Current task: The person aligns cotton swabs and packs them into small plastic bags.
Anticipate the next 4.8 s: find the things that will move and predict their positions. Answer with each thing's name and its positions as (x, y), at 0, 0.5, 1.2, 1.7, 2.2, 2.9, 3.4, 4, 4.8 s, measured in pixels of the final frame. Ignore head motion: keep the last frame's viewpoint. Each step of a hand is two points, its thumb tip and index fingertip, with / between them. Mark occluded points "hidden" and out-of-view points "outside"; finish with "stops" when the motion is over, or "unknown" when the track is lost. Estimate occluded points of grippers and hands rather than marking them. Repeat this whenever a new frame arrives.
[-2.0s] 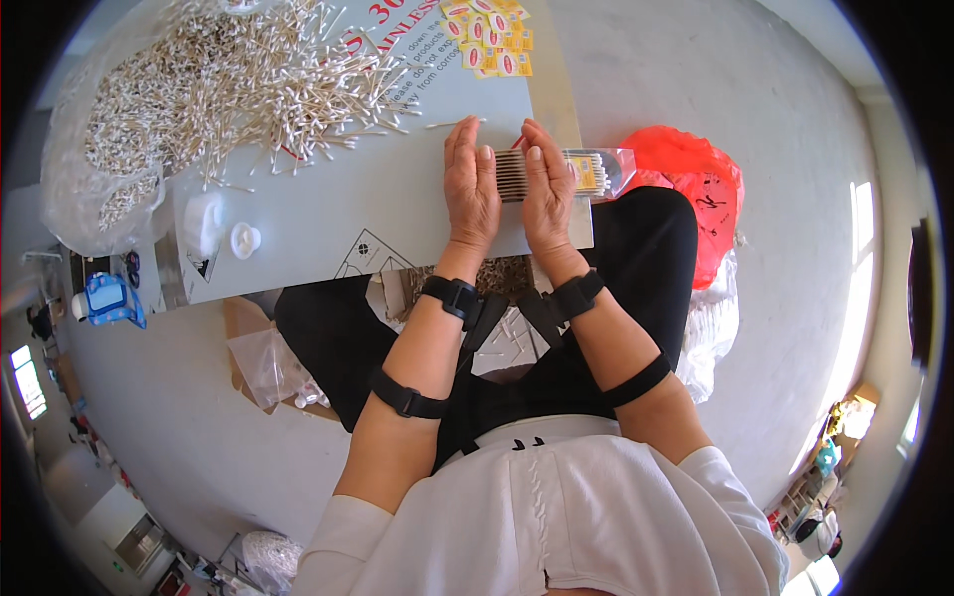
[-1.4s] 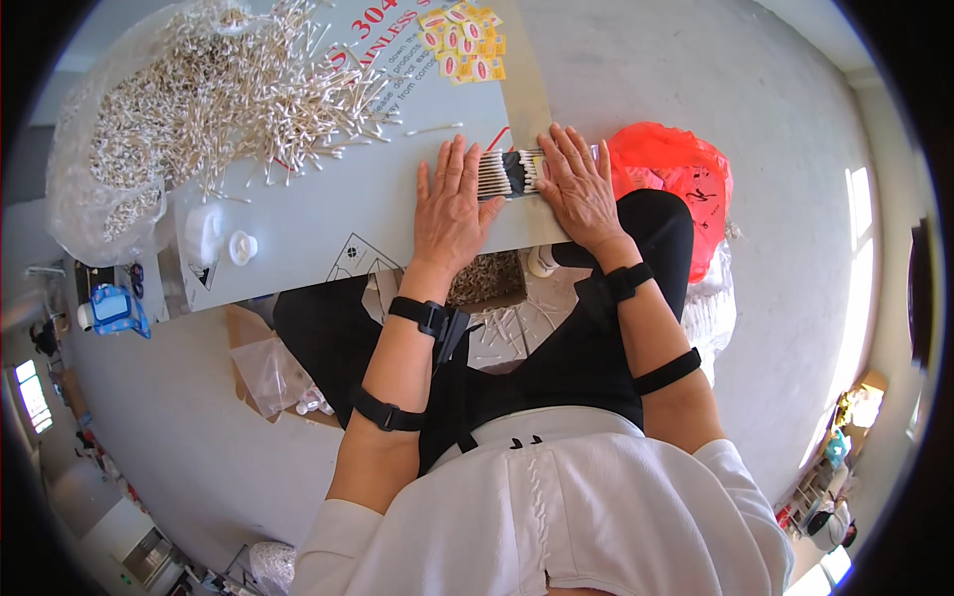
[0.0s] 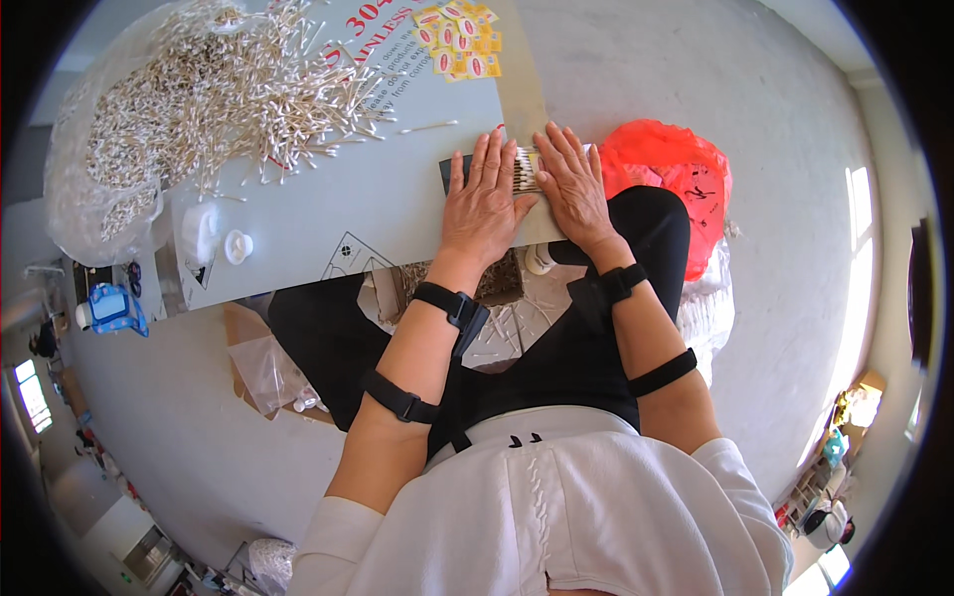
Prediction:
bunch of wooden cotton swabs: (516, 170) (511, 169) (517, 170) (519, 169) (518, 170) (517, 170) (522, 169) (535, 169) hidden
left hand: (531, 196)/(510, 141) (487, 150)/(466, 116) (495, 143)/(481, 118) (500, 143)/(485, 116) unknown

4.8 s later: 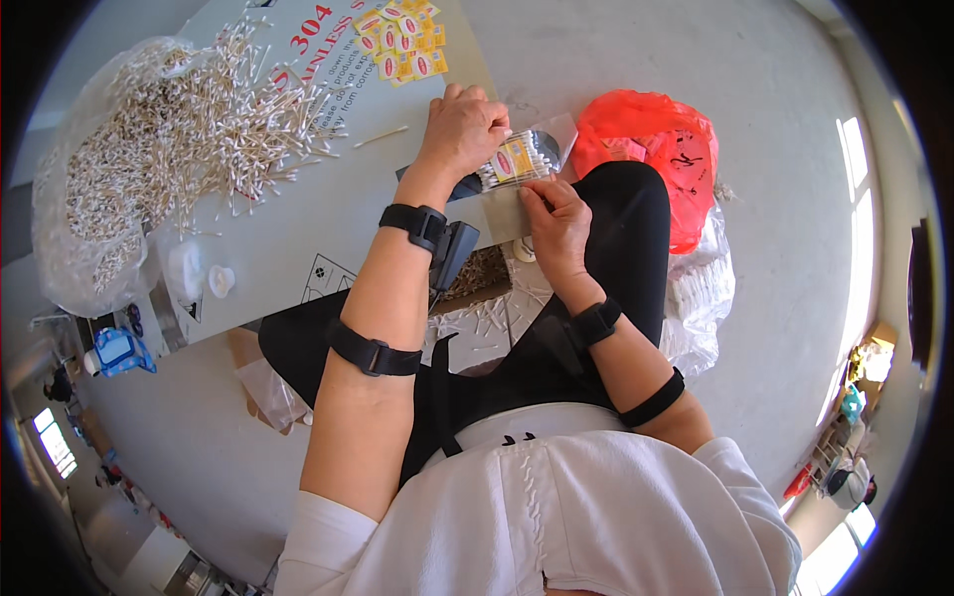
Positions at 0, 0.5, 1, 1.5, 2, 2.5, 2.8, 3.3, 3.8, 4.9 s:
small clear plastic bag with yellow label: (525, 153) (515, 159) stops
left hand: (503, 131)/(498, 133) (477, 129)/(481, 132) (463, 152)/(440, 121) (465, 147)/(448, 118) (464, 150)/(449, 122) (463, 154)/(446, 124) (469, 153)/(450, 123) (483, 190)/(467, 131) (474, 198)/(464, 147) (485, 153)/(454, 118)
right hand: (525, 191)/(527, 185) (518, 188)/(521, 185) (546, 135)/(539, 146) (525, 142)/(526, 148) (530, 151)/(532, 155) (530, 157)/(535, 154) (529, 159)/(536, 158) (535, 165)/(542, 166) (534, 164)/(544, 168) (525, 139)/(522, 145)

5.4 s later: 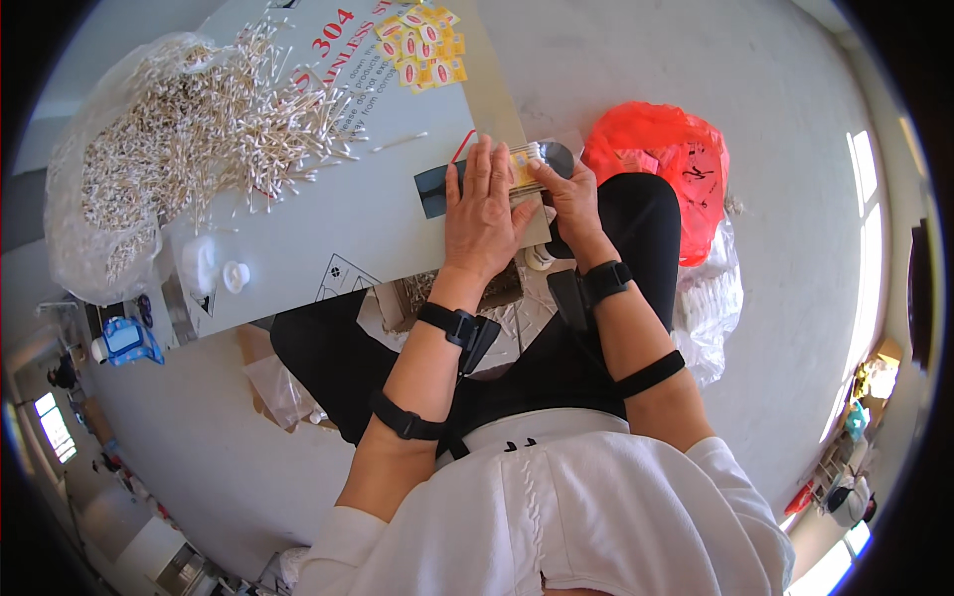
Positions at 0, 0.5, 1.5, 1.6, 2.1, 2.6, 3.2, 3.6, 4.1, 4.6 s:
bunch of wooden cotton swabs: hidden hidden hidden (387, 169) (399, 186) (395, 188) (402, 199) (404, 197) (403, 196) (390, 197)
left hand: (530, 200)/(498, 145) (385, 205)/(371, 182) (334, 170)/(318, 147) (338, 170)/(321, 145) (371, 159)/(364, 144) (348, 168)/(330, 165) (352, 150)/(347, 160) (359, 148)/(352, 158) (339, 150)/(340, 153) (324, 185)/(329, 187)
right hand: (535, 159)/(536, 155) (462, 170)/(468, 158) (400, 153)/(402, 151) (409, 168)/(411, 163) (419, 194)/(414, 172) (411, 192)/(404, 167) (413, 203)/(408, 190) (414, 202)/(409, 189) (413, 201)/(408, 188) (393, 191)/(389, 162)

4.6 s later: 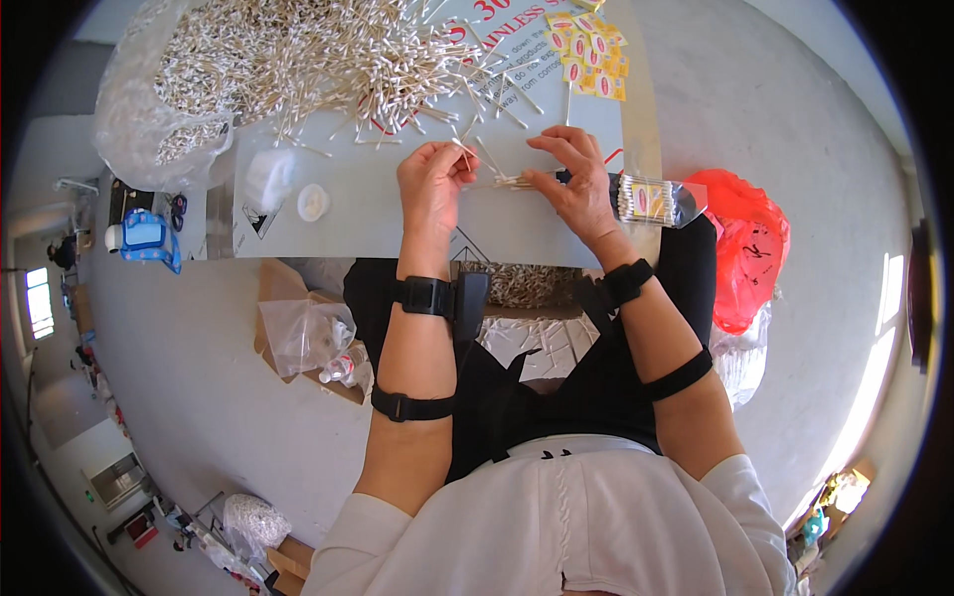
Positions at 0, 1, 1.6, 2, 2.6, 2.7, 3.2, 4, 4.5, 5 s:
bunch of wooden cotton swabs: (519, 180) (526, 184) (522, 183) (532, 182) (530, 181) (533, 184) (535, 184) (521, 187) (531, 160) (531, 172)
left hand: (456, 143)/(460, 147) (453, 140)/(444, 141) (495, 226)/(487, 219) (509, 183)/(511, 175) (490, 147)/(493, 146) (495, 144)/(492, 136) (499, 148)/(501, 144) (506, 146)/(510, 146) (552, 190)/(530, 129) (491, 148)/(463, 120)
right hand: (527, 176)/(533, 147) (547, 170)/(554, 165) (548, 175)/(552, 159) (554, 177)/(559, 158) (546, 187)/(547, 173) (545, 174)/(559, 154) (529, 117)/(541, 105) (543, 164)/(542, 159) (587, 160)/(579, 149) (588, 138)/(577, 119)

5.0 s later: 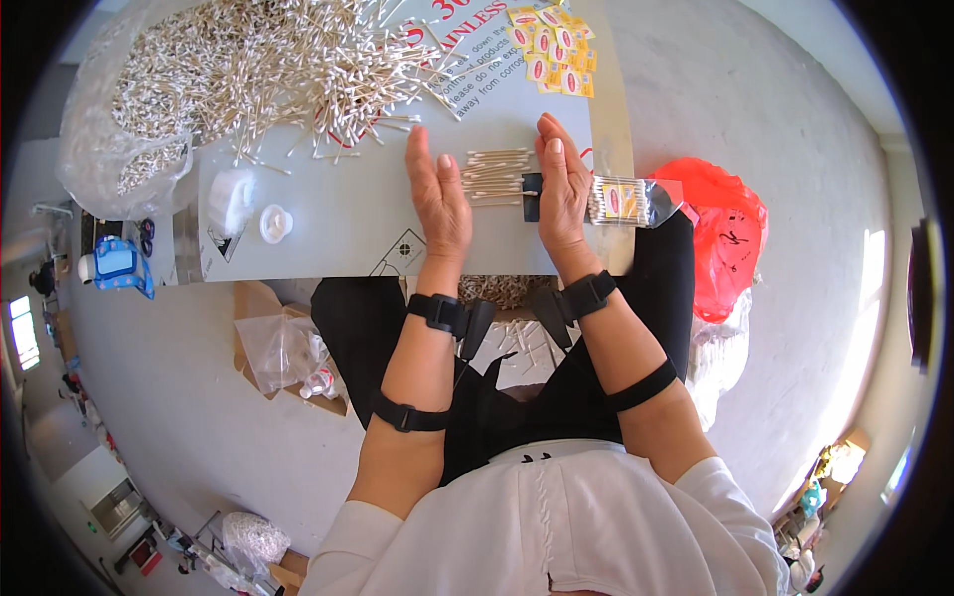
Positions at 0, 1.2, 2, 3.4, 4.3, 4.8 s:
bunch of wooden cotton swabs: (495, 177) (520, 188) stops
left hand: (452, 156)/(422, 127) (540, 235)/(511, 169) (502, 154)/(484, 122) unknown
right hand: (554, 139)/(542, 119) (599, 156)/(572, 139) (566, 152)/(553, 131) (559, 215)/(557, 212) (558, 189)/(556, 184) (556, 185)/(554, 182)

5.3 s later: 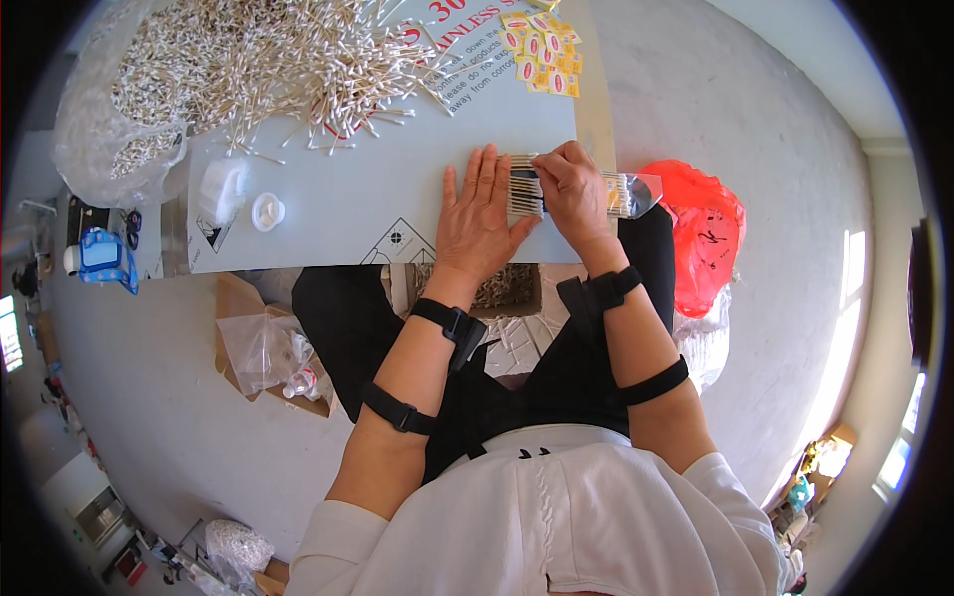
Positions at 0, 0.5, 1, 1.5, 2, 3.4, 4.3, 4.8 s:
bunch of wooden cotton swabs: (516, 183) (516, 184) (516, 191) (508, 189) (532, 190) (565, 189) (578, 190) (574, 189)
left hand: (536, 217)/(502, 155) (536, 217)/(502, 156) (533, 215)/(504, 158) (499, 179)/(477, 140) (510, 166)/(496, 131) (566, 175)/(555, 136) (563, 161)/(555, 132) (561, 160)/(555, 135)
right hand: (540, 169)/(537, 165) (539, 168)/(538, 163) (537, 135)/(537, 131) (547, 169)/(543, 148) (567, 163)/(562, 142) (623, 179)/(628, 156) (636, 181)/(624, 169) (614, 182)/(621, 161)

